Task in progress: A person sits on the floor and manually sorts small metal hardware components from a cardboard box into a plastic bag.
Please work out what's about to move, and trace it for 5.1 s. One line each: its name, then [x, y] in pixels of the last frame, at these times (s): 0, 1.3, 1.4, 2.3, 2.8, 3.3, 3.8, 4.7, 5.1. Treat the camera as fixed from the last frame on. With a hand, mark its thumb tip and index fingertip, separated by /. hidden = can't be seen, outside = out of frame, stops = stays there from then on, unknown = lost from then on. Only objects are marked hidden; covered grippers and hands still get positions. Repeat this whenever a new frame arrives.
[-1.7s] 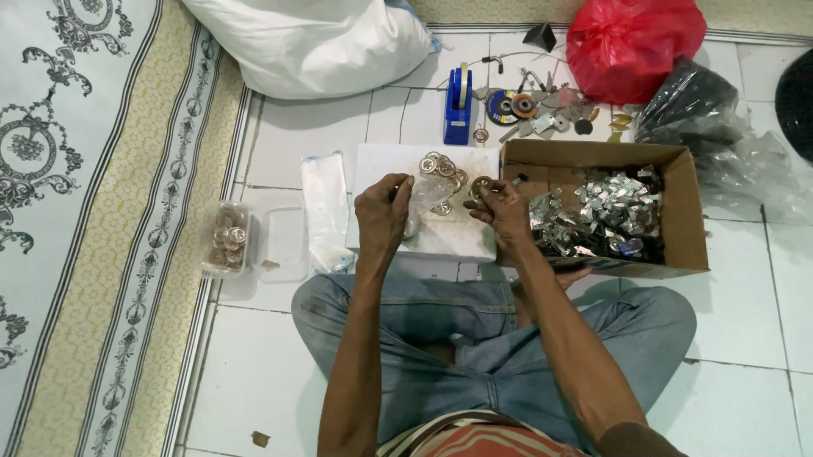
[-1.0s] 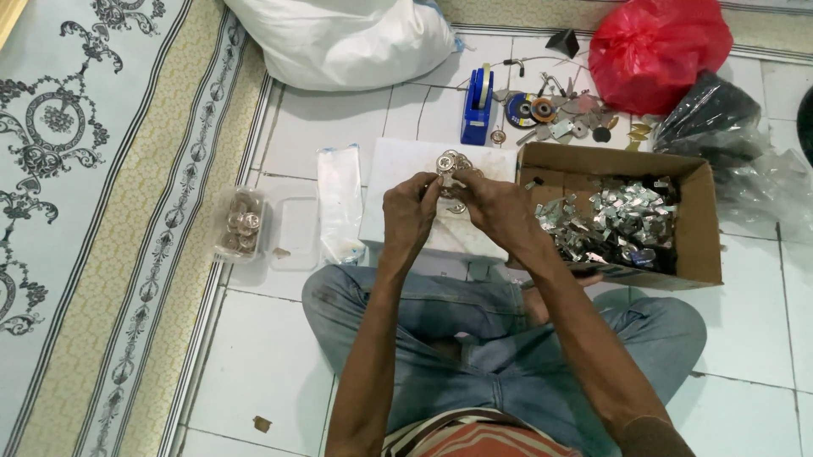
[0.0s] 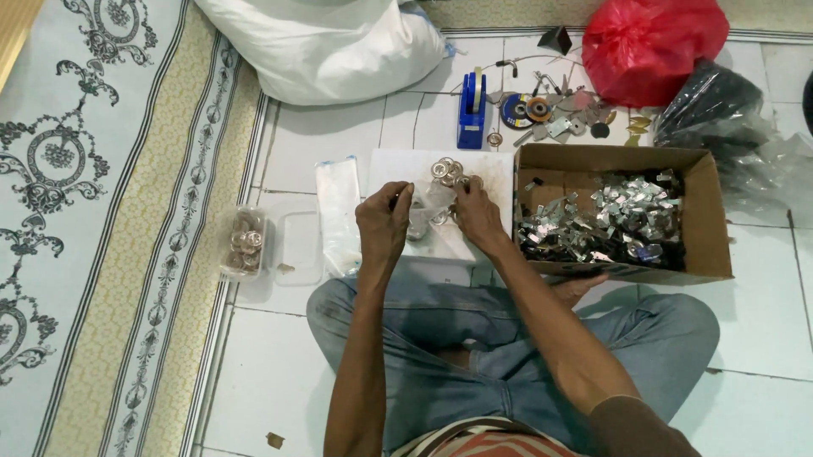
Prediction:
small clear plastic bag: [426, 208] [434, 203] [436, 203] [438, 201] [431, 208] [412, 208] [420, 207] [441, 198] [435, 201]
round metal ring pieces: [461, 187] [476, 214] [483, 211] [468, 188] [440, 194] hidden hidden hidden hidden
round metal ring pieces: hidden hidden hidden hidden hidden hidden [444, 208] [488, 196] [441, 193]
left hand: [411, 189]/[415, 191] [415, 188]/[419, 189] [417, 188]/[421, 189] [428, 189]/[431, 190] [424, 191]/[429, 190] [398, 171]/[404, 173] [402, 187]/[408, 188] [427, 186]/[430, 188] [424, 189]/[429, 190]
right hand: [458, 212]/[456, 189] [482, 206]/[481, 205] [492, 201]/[489, 206] [468, 193]/[464, 179] [442, 206]/[432, 173] [468, 184]/[462, 181] [431, 221]/[446, 210] [491, 197]/[491, 192] [461, 195]/[445, 188]

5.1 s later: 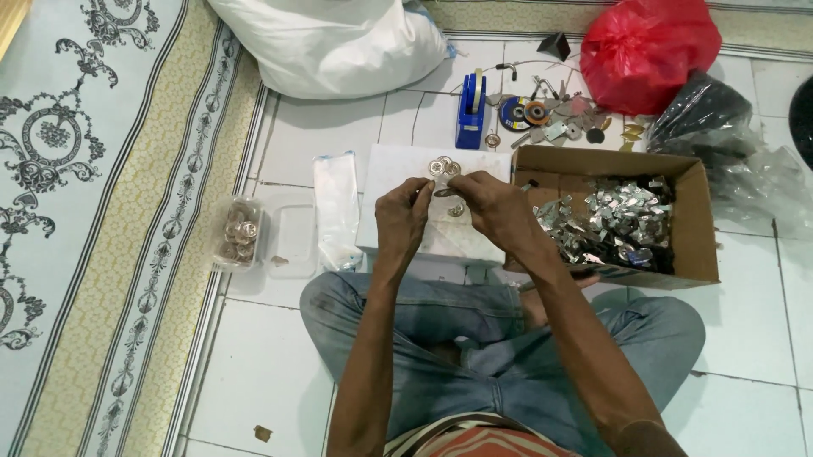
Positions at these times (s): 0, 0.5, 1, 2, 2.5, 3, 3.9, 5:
small clear plastic bag: [440, 198] [412, 202] [436, 199] [442, 196] [439, 202] [419, 200] [427, 197] [405, 201]
left hand: [430, 186]/[435, 187] [396, 162]/[401, 167] [421, 183]/[425, 186] [433, 183]/[437, 183] [434, 185]/[437, 186] [408, 177]/[411, 179] [419, 176]/[420, 178] [386, 172]/[388, 175]
right hand: [465, 194]/[449, 186] [495, 190]/[491, 183] [466, 197]/[461, 183] [481, 177]/[481, 169] [451, 194]/[444, 183] [476, 201]/[475, 175] [480, 196]/[487, 197] [419, 186]/[414, 182]

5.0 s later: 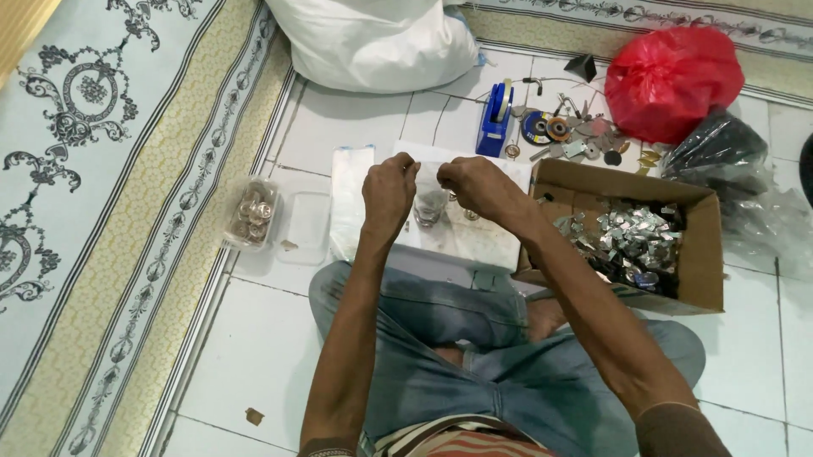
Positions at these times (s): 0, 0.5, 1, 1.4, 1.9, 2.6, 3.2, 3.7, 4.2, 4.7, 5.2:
small clear plastic bag: [429, 197] [441, 187] [446, 187] [451, 190] [451, 192] [450, 194] [453, 188] [447, 191] [431, 200] [436, 187] [443, 183]
round metal ring pieces: hidden hidden [474, 189] [485, 201] [496, 203] [491, 203] [487, 178] [450, 189] hidden hidden hidden
left hand: [414, 166]/[414, 170] [432, 166]/[430, 170] [437, 159]/[437, 166] [444, 163]/[442, 164] [441, 167]/[440, 169] [439, 170]/[438, 170] [444, 165]/[444, 170] [441, 165]/[440, 171] [429, 156]/[431, 163] [430, 153]/[432, 161] [434, 156]/[437, 165]
right hand: [445, 183]/[440, 179] [487, 170]/[488, 170] [472, 209]/[478, 193] [491, 204]/[492, 192] [497, 199]/[502, 192] [492, 198]/[496, 200] [497, 175]/[497, 173] [459, 176]/[457, 168] [438, 160]/[444, 146] [459, 159]/[453, 158] [471, 223]/[486, 208]

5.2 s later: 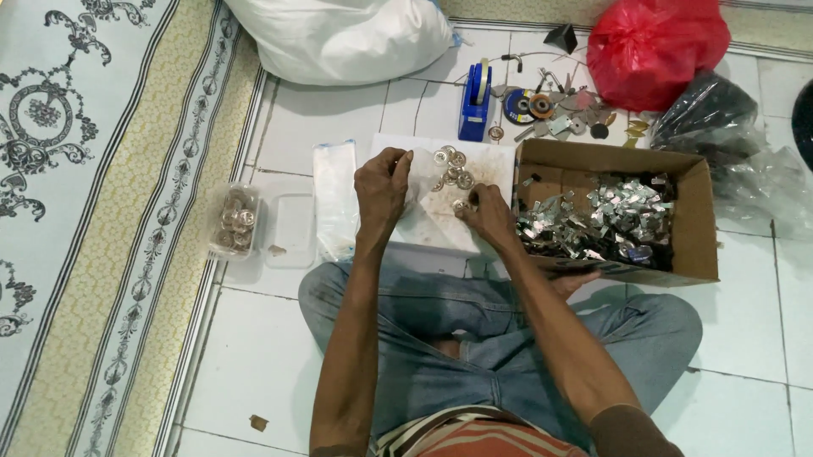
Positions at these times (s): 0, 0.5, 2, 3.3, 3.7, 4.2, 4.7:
round metal ring pieces: hidden hidden hidden [456, 175] [454, 189] [467, 175] [437, 163]
right hand: [458, 215]/[472, 198] [472, 183]/[472, 161] [477, 165]/[474, 161] [458, 179]/[468, 168] [458, 191]/[458, 179] [477, 176]/[483, 175] [441, 170]/[440, 158]

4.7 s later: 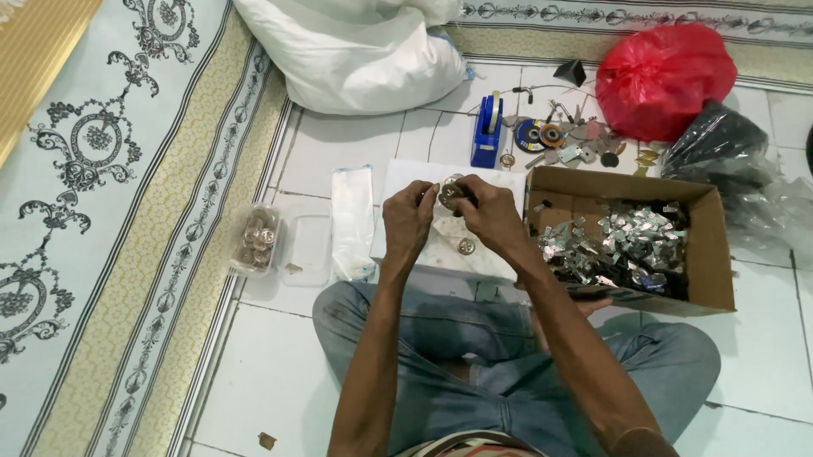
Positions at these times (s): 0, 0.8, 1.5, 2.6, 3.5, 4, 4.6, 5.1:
small clear plastic bag: [443, 212] [425, 209] [429, 207] [425, 209] [420, 205] [431, 204] [445, 209] [430, 216]
round metal ring pieces: [466, 245] [466, 240] [460, 211] hidden hidden hidden hidden hidden
round metal ring pieces: [452, 179] [452, 179] [452, 179] [452, 179] [455, 186] [468, 190] [485, 182] hidden
left hand: [437, 188]/[438, 192] [412, 185]/[416, 188] [414, 186]/[419, 191] [412, 185]/[415, 190] [406, 185]/[411, 192] [420, 182]/[423, 188] [435, 185]/[437, 189] [424, 189]/[427, 191]
right hand: [454, 200]/[453, 188] [463, 248]/[471, 238] [463, 213]/[468, 203] [473, 184]/[468, 183] [454, 194]/[462, 180] [458, 192]/[461, 188] [497, 162]/[499, 164] [441, 200]/[443, 192]

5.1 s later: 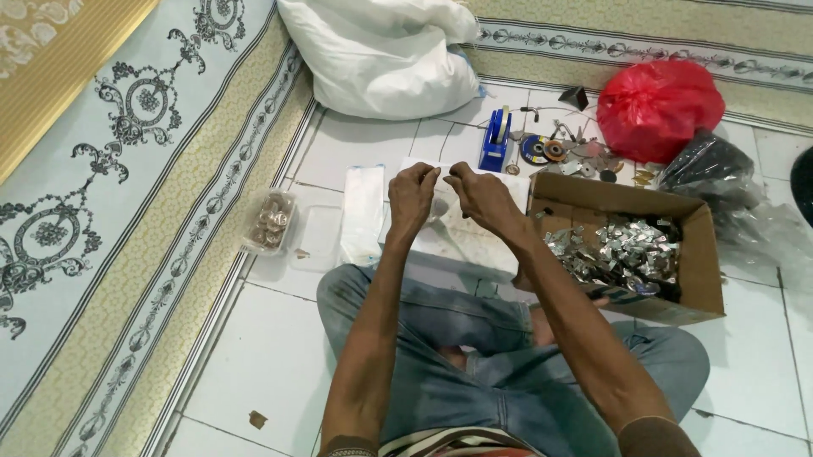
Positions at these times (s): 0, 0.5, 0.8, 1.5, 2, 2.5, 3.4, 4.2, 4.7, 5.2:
small clear plastic bag: [440, 197] [460, 224] [475, 205] [467, 231] [462, 244] [465, 247] [472, 224] [489, 194] [481, 218] [474, 222]
left hand: [436, 170]/[438, 175] [412, 190]/[457, 221] [435, 168]/[469, 193] [452, 241]/[460, 247] [443, 254]/[448, 263] [460, 263]/[460, 266] [459, 238]/[458, 245] [439, 188]/[478, 215] [477, 205]/[475, 201] [458, 237]/[451, 232]
right hand: [451, 180]/[454, 175] [461, 180]/[460, 179] [484, 199]/[484, 198] [497, 224]/[495, 222] [457, 234]/[458, 205] [472, 200]/[478, 198] [486, 230]/[501, 232] [502, 187]/[502, 187] [511, 232]/[495, 247] [480, 244]/[487, 257]

